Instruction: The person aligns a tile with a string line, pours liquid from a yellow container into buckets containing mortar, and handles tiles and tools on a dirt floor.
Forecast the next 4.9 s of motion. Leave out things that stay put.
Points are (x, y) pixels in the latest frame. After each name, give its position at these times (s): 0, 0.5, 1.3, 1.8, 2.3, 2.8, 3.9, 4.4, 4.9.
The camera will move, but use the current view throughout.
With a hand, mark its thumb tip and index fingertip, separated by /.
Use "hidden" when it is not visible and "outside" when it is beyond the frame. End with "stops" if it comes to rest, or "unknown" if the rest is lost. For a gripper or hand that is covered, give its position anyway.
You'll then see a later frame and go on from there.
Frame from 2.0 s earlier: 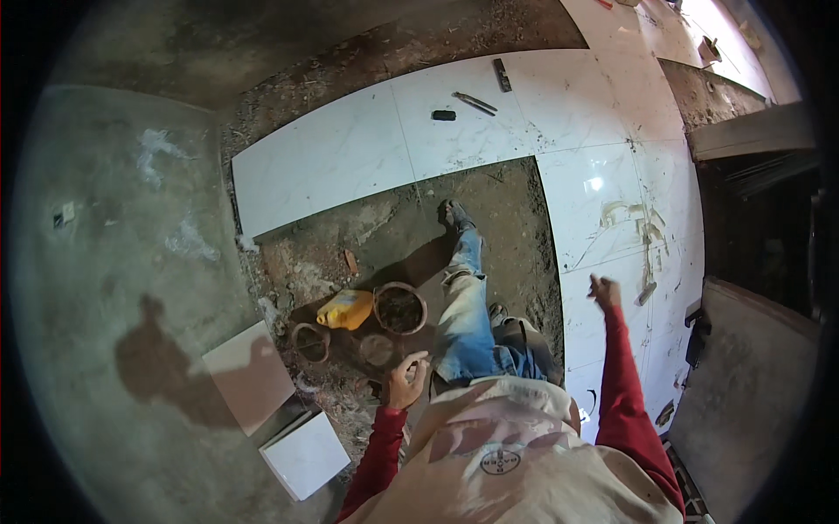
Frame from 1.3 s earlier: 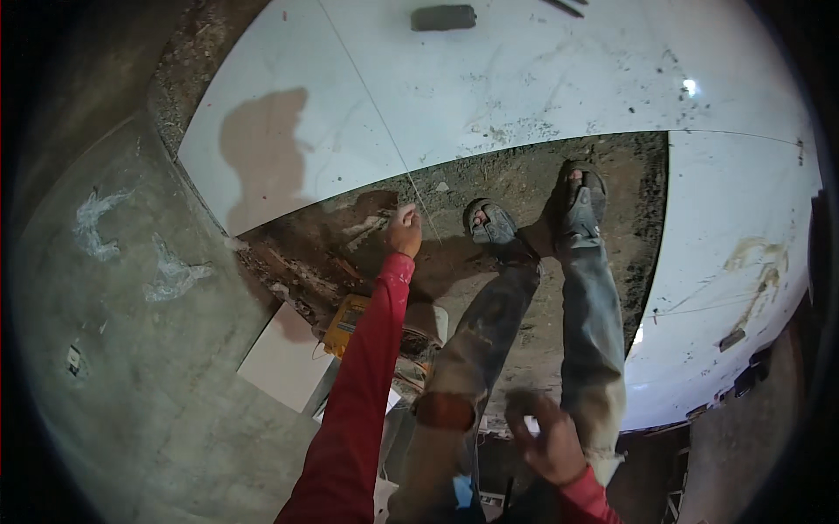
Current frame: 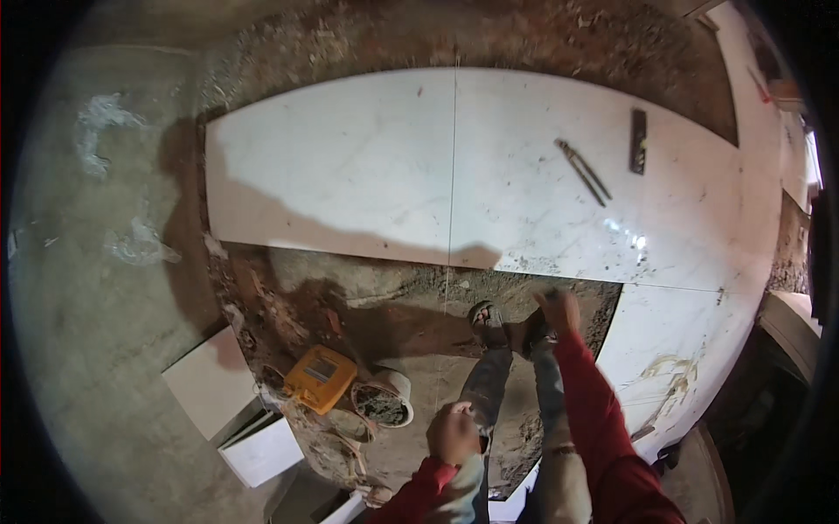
small black rectangular device with strap: (552, 299) (575, 511) hidden hidden hidden outside outside hidden hidden
left hand: (468, 413)/(466, 406) (452, 480)/(451, 459) outside outside outside outside outside outside outside
right hand: (538, 292)/(554, 295) (575, 495)/(575, 498) (384, 499)/(366, 494) (392, 503)/(386, 497) (376, 515)/(379, 508) outside outside outside outside

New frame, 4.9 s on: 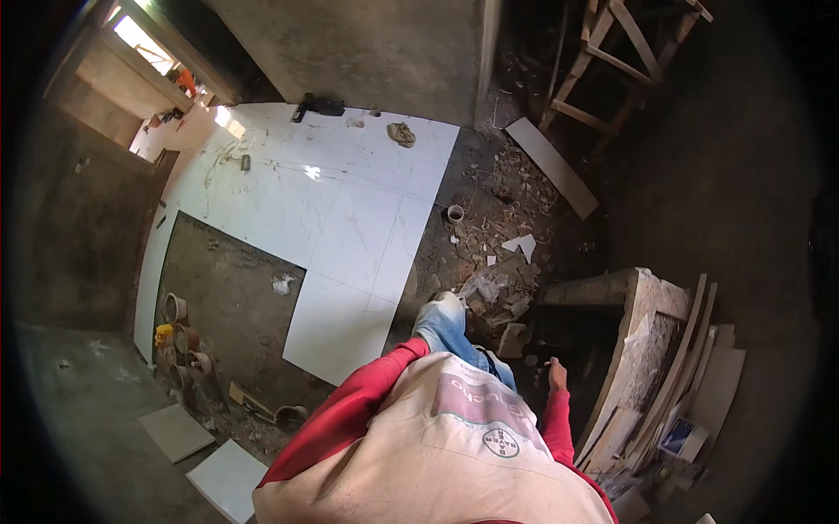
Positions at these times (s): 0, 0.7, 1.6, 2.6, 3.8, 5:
small black rectangular device with strap: hidden hidden hidden (434, 116) (369, 171) (370, 165)
dark round tape measure: hidden hidden hidden (524, 176) (429, 200) (381, 150)
left hand: (451, 344)/(445, 339) (481, 252)/(473, 249) (487, 165)/(485, 171) (529, 158)/(521, 172) (429, 194)/(426, 205) (415, 211)/(409, 220)
right hand: (551, 359)/(545, 364) (550, 294)/(553, 301) (498, 131)/(500, 134) (434, 120)/(435, 117) (374, 170)/(368, 163) (384, 155)/(376, 152)

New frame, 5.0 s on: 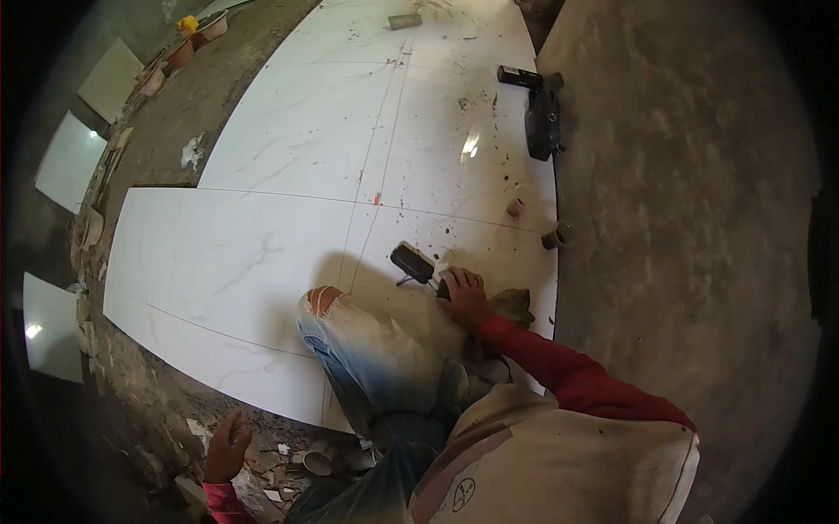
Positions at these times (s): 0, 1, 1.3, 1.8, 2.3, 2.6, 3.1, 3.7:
black bag with strap: (541, 126) (538, 148) (547, 173) (538, 175) (540, 174) (540, 186) (533, 188) (533, 188)
black smartphone: hidden hidden (515, 92) (515, 92) (515, 92) (515, 92) (515, 92) (486, 119)
left hand: (245, 432)/(235, 413) (225, 458)/(219, 450) (231, 450)/(222, 440) (226, 462)/(219, 453) (226, 456)/(217, 446) (225, 455)/(215, 445) (216, 459)/(201, 448) (351, 491)/(335, 482)
right hand: (440, 294)/(443, 272) (558, 161)/(556, 143) (555, 153)/(555, 148) (545, 149)/(547, 146) (545, 147)/(549, 142) (548, 155)/(550, 157) (540, 150)/(546, 149) (507, 120)/(493, 113)

